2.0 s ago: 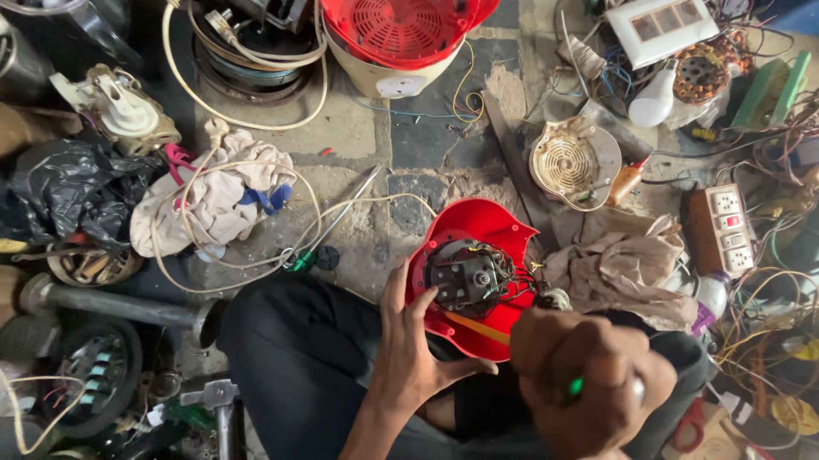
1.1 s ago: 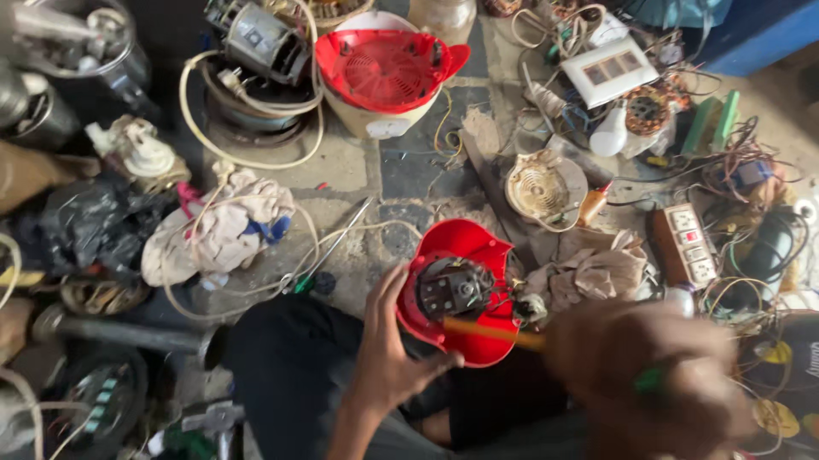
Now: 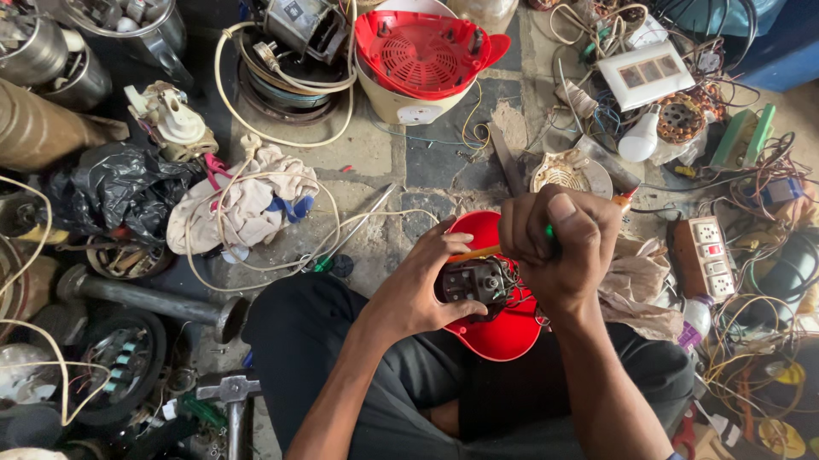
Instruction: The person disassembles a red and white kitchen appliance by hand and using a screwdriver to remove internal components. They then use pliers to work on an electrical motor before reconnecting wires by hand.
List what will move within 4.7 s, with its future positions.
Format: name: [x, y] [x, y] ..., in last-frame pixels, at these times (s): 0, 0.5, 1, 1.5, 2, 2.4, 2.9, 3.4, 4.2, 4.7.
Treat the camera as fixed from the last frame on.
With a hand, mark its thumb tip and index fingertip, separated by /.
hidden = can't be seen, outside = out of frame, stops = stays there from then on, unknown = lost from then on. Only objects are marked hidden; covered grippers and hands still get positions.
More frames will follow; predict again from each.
long yellow screwdriver with green handle: [496, 250] [487, 253] [509, 238] [606, 350] [576, 338] [574, 336] [576, 335] [573, 334] [566, 330] [564, 323]
left hand: [483, 318]/[468, 248] [486, 313]/[468, 241] [477, 303]/[467, 239] [445, 278]/[473, 253] [448, 276]/[471, 254] [448, 276]/[470, 256] [448, 277]/[470, 257] [447, 278]/[470, 258] [435, 284]/[468, 258] [439, 279]/[468, 253]
right hand: [566, 207]/[549, 253] [554, 204]/[536, 252] [615, 167]/[581, 216] [795, 386]/[703, 404] [690, 349]/[643, 371] [691, 352]/[641, 370] [697, 355]/[643, 372] [688, 335]/[643, 364] [685, 338]/[646, 368] [653, 279]/[621, 326]

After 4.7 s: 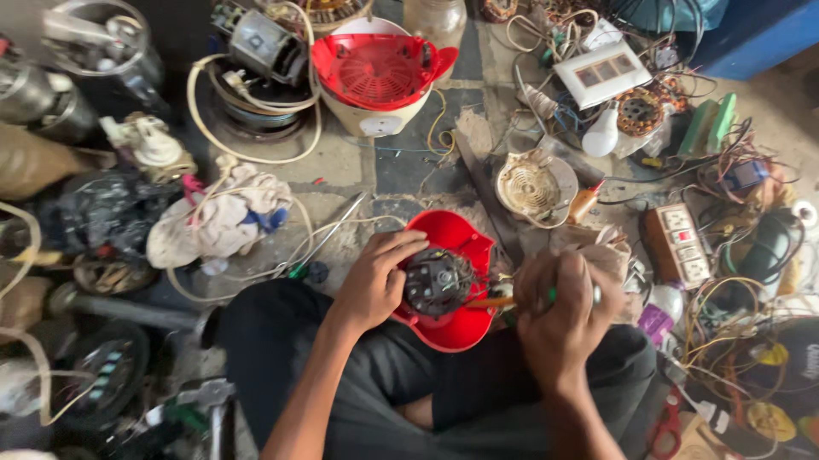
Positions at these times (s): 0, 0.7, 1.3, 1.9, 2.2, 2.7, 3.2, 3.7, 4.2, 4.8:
red mixer housing with motor: [443, 281] [431, 266] [427, 261] [438, 276] [434, 272] [436, 302] [451, 288] [417, 247] [411, 251] [413, 257]
long yellow screwdriver with green handle: [509, 302] [543, 264] [558, 248] stops
rotary switch with wires: [502, 289] [501, 288] [491, 274] hidden hidden hidden hidden hidden hidden hidden
left hand: [399, 269]/[425, 242] [379, 264]/[420, 283] [386, 258]/[426, 268] [416, 230]/[407, 200] [441, 241]/[414, 175] [449, 333]/[418, 275] [461, 323]/[417, 280] [442, 291]/[416, 228] [415, 302]/[389, 251] [394, 258]/[407, 242]
right hand: [567, 249]/[546, 296] [503, 214]/[503, 208] [467, 247]/[458, 249] [478, 242]/[455, 201] [485, 249]/[453, 199] [478, 313]/[441, 233] [487, 222]/[466, 230] [452, 226]/[426, 239] [449, 231]/[431, 244] [450, 233]/[429, 244]

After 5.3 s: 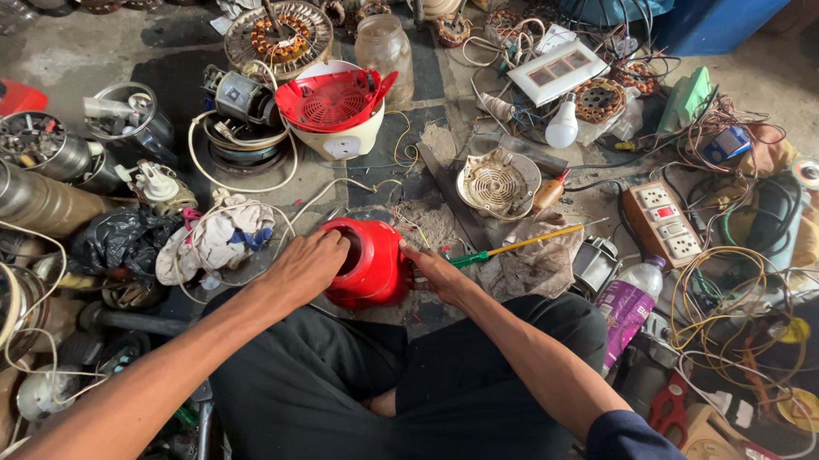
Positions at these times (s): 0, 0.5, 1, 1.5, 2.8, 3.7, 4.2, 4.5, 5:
red mixer housing with motor: [365, 263] [366, 264] [366, 264] [362, 258] [378, 349] [373, 364] [373, 363] [373, 362] [364, 341]
left hand: [326, 257]/[336, 250] [330, 260]/[341, 252] [327, 259]/[345, 248] [336, 296]/[346, 212] [366, 392]/[331, 320] [331, 379]/[317, 348] [316, 373]/[330, 380] [314, 374]/[322, 383] [370, 383]/[345, 364]
right hand: [404, 243]/[408, 255] [406, 243]/[400, 259] [404, 243]/[409, 255] [403, 242]/[401, 249] [385, 335]/[383, 297] [414, 374]/[425, 299] [414, 373]/[428, 307] [414, 368]/[430, 305] [446, 327]/[401, 339]

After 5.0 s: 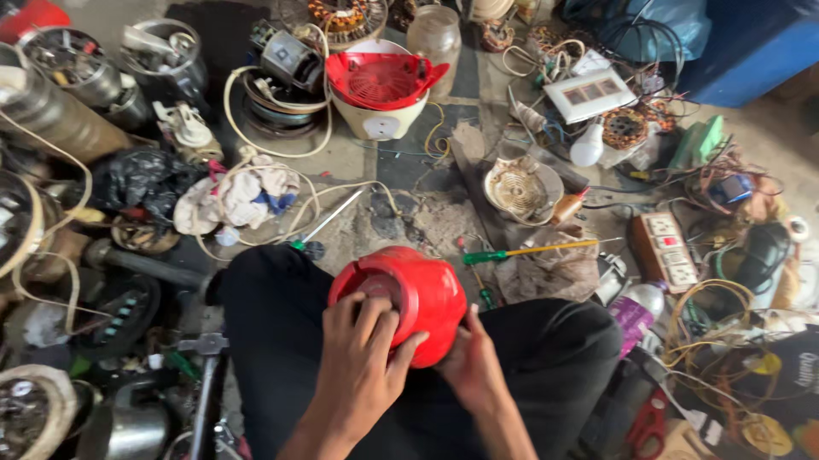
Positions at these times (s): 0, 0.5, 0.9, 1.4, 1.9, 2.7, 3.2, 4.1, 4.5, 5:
left hand: [420, 340]/[399, 319] [364, 344]/[361, 312] [364, 346]/[378, 320] [368, 321]/[372, 304] [362, 323]/[372, 293] [353, 327]/[361, 304] [354, 324]/[345, 308] [362, 320]/[368, 299] [350, 328]/[354, 320] [345, 332]/[362, 307]
right hand: [472, 307]/[425, 313] [465, 302]/[433, 295] [477, 307]/[445, 292] [476, 306]/[448, 289] [469, 300]/[437, 290] stops

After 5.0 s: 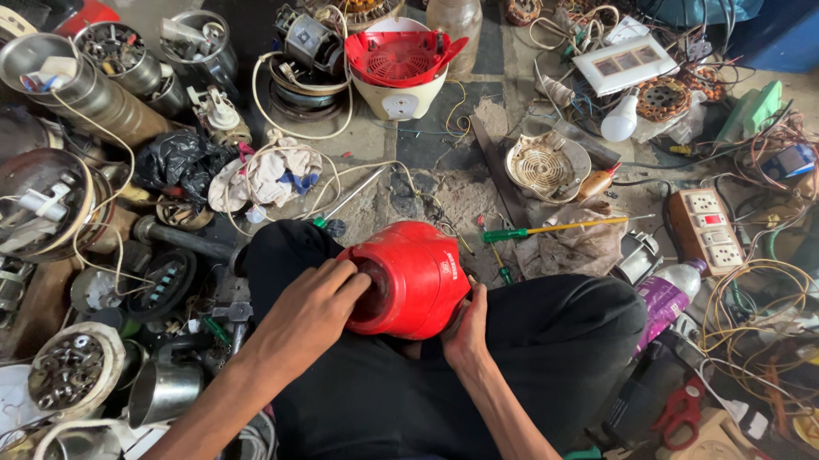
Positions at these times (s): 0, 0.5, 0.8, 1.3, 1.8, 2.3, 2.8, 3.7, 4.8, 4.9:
red mixer housing with motor: [404, 280] [405, 279] [398, 286] [421, 226] [439, 193] stops
white power cord: [307, 215] [307, 215] [307, 215] [307, 215] [307, 215] [307, 215] [311, 183] [258, 200] [250, 161] [250, 161]
rotary switch with wires: hidden hidden hidden [436, 138] [399, 130] [413, 137] [327, 110] [304, 189] hidden hidden
left hand: [346, 303]/[363, 279] [355, 294]/[351, 285] [319, 273]/[338, 274] [359, 200]/[391, 206] [390, 186]/[408, 173] [391, 138]/[425, 145] [309, 69]/[326, 83] [315, 181]/[316, 173] [413, 184]/[411, 179] [412, 187]/[410, 183]
right hand: [483, 284]/[447, 269] [483, 283]/[444, 271] [482, 275]/[444, 271] [504, 179]/[484, 207] [410, 207]/[444, 211] [413, 238]/[426, 228] [408, 234]/[425, 226] [402, 186]/[391, 156] [424, 189]/[426, 161] [427, 190]/[430, 164]

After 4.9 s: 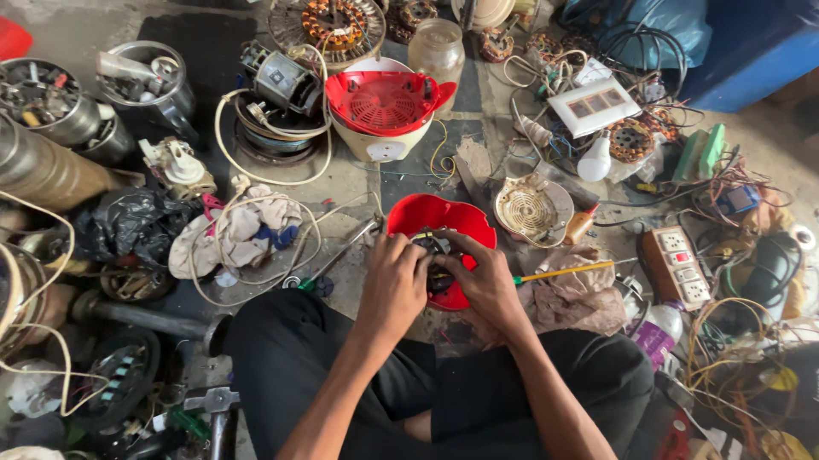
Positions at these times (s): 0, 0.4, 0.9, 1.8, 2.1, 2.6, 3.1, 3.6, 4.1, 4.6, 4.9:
white power cord: [282, 276] [282, 276] [282, 276] [282, 276] [295, 248] [283, 238] [282, 229] [283, 201] [206, 121] [495, 4] [540, 20]
left hand: [428, 259]/[426, 255] [430, 266]/[429, 249] [257, 166]/[255, 169] [234, 243]/[187, 225] [292, 256]/[279, 240] [283, 237]/[277, 229] [323, 206]/[291, 214] [302, 195]/[291, 197] outside outside outside
right hand: [442, 261]/[442, 232] [444, 245]/[452, 219] [442, 258]/[447, 229] [436, 255]/[445, 221] [446, 253]/[455, 222] [533, 276]/[538, 262] [522, 265]/[520, 260] [520, 263]/[513, 259] [519, 263]/[512, 259] [520, 266]/[510, 264] [511, 270]/[502, 267]

